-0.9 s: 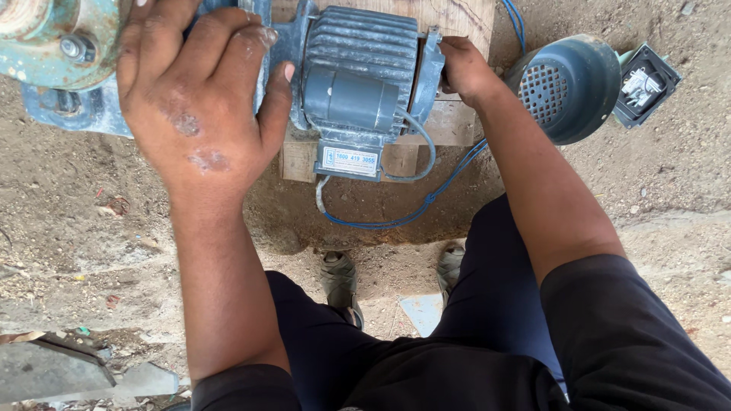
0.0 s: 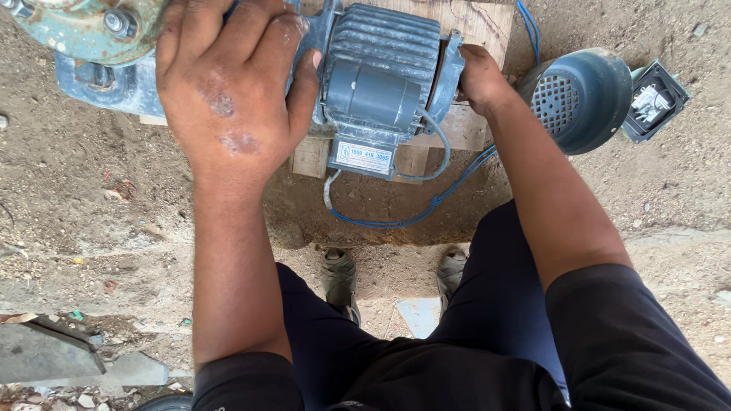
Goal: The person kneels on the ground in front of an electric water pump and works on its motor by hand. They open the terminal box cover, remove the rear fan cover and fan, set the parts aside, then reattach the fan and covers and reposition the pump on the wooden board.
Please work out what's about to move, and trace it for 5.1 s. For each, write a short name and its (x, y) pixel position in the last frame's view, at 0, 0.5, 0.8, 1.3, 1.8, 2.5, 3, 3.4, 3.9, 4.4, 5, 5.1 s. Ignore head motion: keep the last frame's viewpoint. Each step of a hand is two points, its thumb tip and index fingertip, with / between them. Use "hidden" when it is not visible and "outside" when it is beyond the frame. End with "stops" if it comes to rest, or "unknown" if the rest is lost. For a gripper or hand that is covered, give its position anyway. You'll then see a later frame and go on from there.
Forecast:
blue-grey metal motor end cover: (447, 85) (443, 84) (442, 83) (441, 84) (439, 85) (439, 86) (448, 84) (448, 86) (427, 112) (441, 109) (453, 107) (450, 109)
left hand: (297, 74)/(289, 39) (295, 77)/(288, 42) (290, 76)/(287, 40) (289, 82)/(287, 47) (279, 82)/(278, 56) (283, 83)/(281, 53) (302, 67)/(296, 41) (305, 60)/(295, 37) (289, 77)/(287, 56) (307, 98)/(296, 94) (316, 105)/(306, 94) (329, 91)/(317, 75)
right hand: (454, 46)/(442, 56) (451, 49)/(442, 58) (452, 53)/(448, 67) (449, 50)/(443, 67) (449, 51)/(443, 67) (442, 66)/(436, 63) (451, 57)/(444, 56) (446, 55)/(433, 59) (432, 52)/(430, 69) (441, 24)/(428, 73) (436, 39)/(436, 70) (438, 53)/(432, 73)

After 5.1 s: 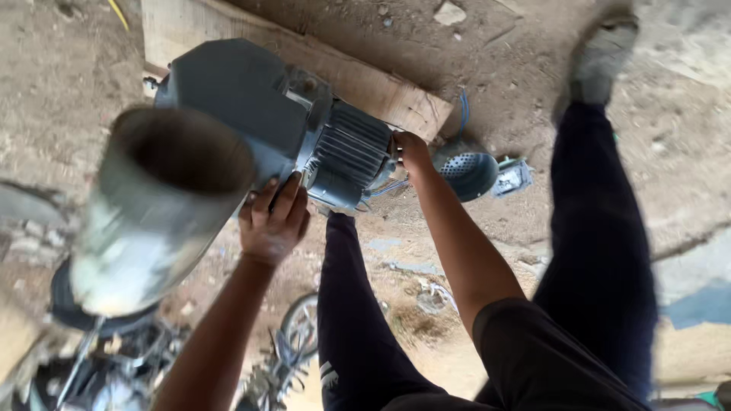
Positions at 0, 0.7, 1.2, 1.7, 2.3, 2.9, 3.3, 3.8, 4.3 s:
blue-grey metal motor end cover: (385, 163) (372, 178) (373, 180) (374, 178) (374, 179) (373, 172) (380, 167) stops
left hand: (308, 203)/(304, 190) (317, 112)/(313, 112) (318, 117)/(315, 109) (311, 115)/(311, 113) (315, 112)/(316, 109) (369, 96)/(371, 87) (373, 166)/(375, 143) (387, 185)/(372, 130) (385, 183)/(370, 131)
right hand: (390, 122)/(384, 130) (376, 150)/(374, 153) (379, 154)/(378, 153) (378, 154)/(378, 150) (379, 143)/(375, 152) (381, 137)/(375, 142) (385, 129)/(380, 137) stops

